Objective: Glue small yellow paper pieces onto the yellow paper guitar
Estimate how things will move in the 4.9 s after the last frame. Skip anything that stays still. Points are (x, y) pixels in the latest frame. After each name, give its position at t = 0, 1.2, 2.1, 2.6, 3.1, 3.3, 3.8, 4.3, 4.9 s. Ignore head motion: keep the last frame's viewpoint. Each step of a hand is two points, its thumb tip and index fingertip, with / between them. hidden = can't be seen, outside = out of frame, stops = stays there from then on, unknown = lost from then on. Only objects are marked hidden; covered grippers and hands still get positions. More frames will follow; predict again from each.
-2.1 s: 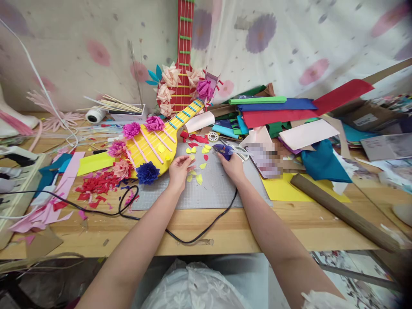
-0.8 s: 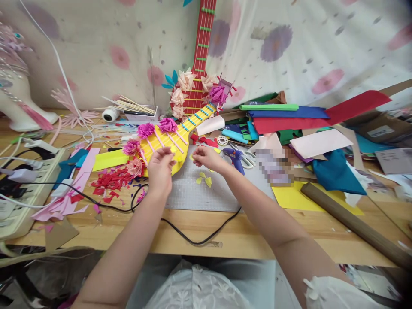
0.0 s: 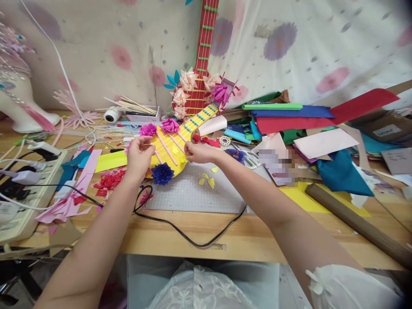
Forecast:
left hand: (156, 146)/(152, 139) (163, 148)/(161, 140) (206, 169)/(213, 164) (201, 175)/(204, 162) (204, 173)/(203, 160) (212, 172)/(206, 162) (208, 170)/(204, 163) (208, 167)/(201, 162) (205, 166)/(198, 162)
right hand: (191, 159)/(186, 153) (188, 163)/(183, 154) (219, 169)/(216, 166) (207, 176)/(200, 168) (208, 170)/(210, 162) (210, 167)/(214, 162) (210, 168)/(214, 162) (208, 167)/(213, 161) (230, 171)/(228, 165)

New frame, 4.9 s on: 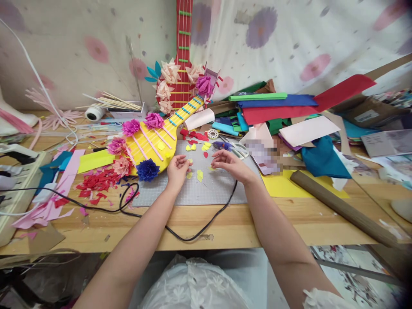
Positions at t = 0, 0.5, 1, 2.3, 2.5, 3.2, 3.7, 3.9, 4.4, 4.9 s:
blue hot glue gun: (223, 146) (223, 146) (223, 146) (225, 147) (217, 154) (213, 158) (213, 157) (213, 157) (221, 150) (223, 147)
small yellow paper piece: (191, 160) (191, 161) (193, 160) (190, 159) (189, 159) (190, 160) (190, 160) (190, 160) (192, 159) (183, 149)
left hand: (191, 160)/(185, 157) (191, 161)/(186, 158) (193, 159)/(189, 155) (191, 159)/(186, 157) (190, 158)/(185, 156) (190, 159)/(185, 157) (191, 160)/(185, 157) (191, 160)/(185, 157) (193, 160)/(187, 158) (183, 149)/(178, 146)
right hand: (215, 164)/(213, 157) (215, 169)/(212, 159) (208, 166)/(207, 157) (219, 151)/(223, 154) (213, 159)/(214, 163) (209, 164)/(211, 165) (209, 164)/(211, 164) (209, 164)/(211, 164) (216, 155)/(217, 161) (219, 152)/(223, 152)

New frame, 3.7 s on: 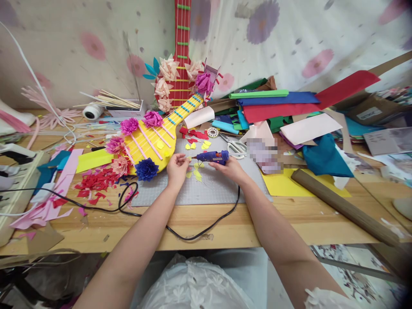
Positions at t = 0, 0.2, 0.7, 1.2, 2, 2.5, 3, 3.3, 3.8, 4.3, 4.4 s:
blue hot glue gun: (213, 156) (213, 156) (221, 149) (224, 146) stops
small yellow paper piece: (189, 159) (190, 159) (191, 158) (182, 148) (166, 152) (159, 155) (161, 155) (161, 155) (162, 154) hidden hidden
left hand: (190, 159)/(185, 156) (190, 159)/(185, 156) (192, 159)/(187, 157) (182, 148)/(177, 145) unknown
right hand: (209, 163)/(211, 163) (209, 163)/(211, 163) (216, 153)/(217, 159) (219, 151)/(223, 151) (214, 158)/(224, 165) (213, 159)/(222, 166) (213, 158)/(221, 167) (213, 159)/(221, 167) stops

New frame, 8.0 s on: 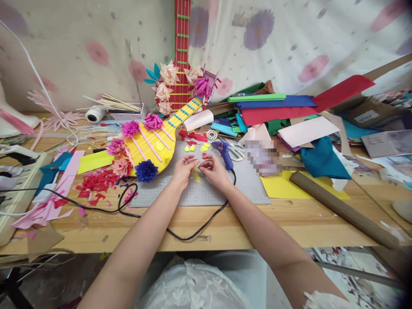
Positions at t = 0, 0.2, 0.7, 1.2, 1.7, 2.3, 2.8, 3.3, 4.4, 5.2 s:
blue hot glue gun: (223, 149) (223, 149) (223, 149) (223, 149) (223, 149) (224, 148) (213, 159) (212, 158) (212, 159) (224, 149)
small yellow paper piece: (197, 166) (196, 167) (196, 163) (195, 165) (196, 164) (190, 162) (189, 160) (189, 161) (190, 162) (189, 159)
left hand: (200, 161)/(194, 157) (196, 160)/(191, 156) (199, 162)/(194, 163) (197, 170)/(194, 161) (198, 163)/(193, 163) (191, 161)/(187, 161) stops
right hand: (200, 168)/(203, 160) (201, 166)/(205, 159) (201, 164)/(205, 158) (197, 166)/(201, 157) (204, 159)/(209, 155) (218, 152)/(222, 154) (208, 165)/(211, 166) (208, 165)/(208, 162) (208, 166)/(208, 161) (219, 154)/(223, 154)

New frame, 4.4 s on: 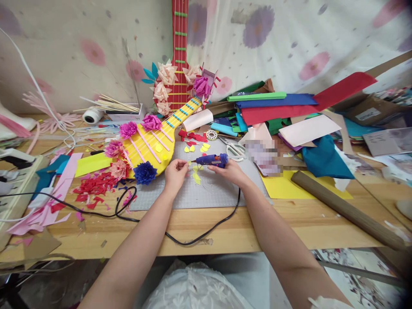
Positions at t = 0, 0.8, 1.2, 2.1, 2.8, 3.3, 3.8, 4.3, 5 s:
blue hot glue gun: (212, 160) (224, 149) stops
small yellow paper piece: (189, 163) (189, 160) (186, 156) (173, 163) (169, 162) (168, 162) (168, 161) hidden hidden
left hand: (190, 164)/(187, 164) (190, 161)/(186, 161) (186, 161)/(184, 159) (169, 169)/(160, 163) (160, 168)/(157, 144) (164, 164)/(161, 139) (164, 164)/(166, 141) (164, 161)/(168, 140) (163, 160)/(168, 138)
right hand: (208, 167)/(208, 161) (219, 155)/(223, 154) (204, 165)/(207, 165) (174, 163)/(177, 167) (168, 163)/(174, 166) (168, 162)/(174, 165) (167, 161)/(172, 164) (172, 158)/(171, 163) (172, 157)/(171, 163)

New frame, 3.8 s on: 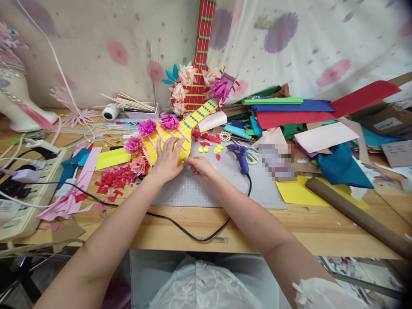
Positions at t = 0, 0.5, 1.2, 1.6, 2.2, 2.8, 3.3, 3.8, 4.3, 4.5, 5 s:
blue hot glue gun: (240, 153) (240, 153) (240, 153) (240, 153) (240, 153) (240, 153) (240, 153) (240, 153) (240, 151) (239, 151) (233, 159)
small yellow paper piece: hidden hidden hidden (212, 169) (212, 168) (215, 161) (212, 163) (210, 163) (209, 165) stops
left hand: (181, 162)/(184, 139) (181, 159)/(186, 139) (180, 158)/(186, 137) (177, 148)/(177, 126) (206, 170)/(211, 159) (214, 165)/(205, 155) (211, 165)/(201, 156) (210, 164)/(199, 157) (208, 166)/(200, 161) stops
right hand: (184, 159)/(189, 162) (188, 157)/(187, 162) (188, 156)/(187, 161) (204, 151)/(202, 154) (215, 170)/(213, 166) (214, 165)/(217, 159) (214, 165)/(217, 158) (218, 161)/(219, 159) (234, 158)/(239, 155) (232, 155)/(236, 158) (231, 166)/(234, 170)

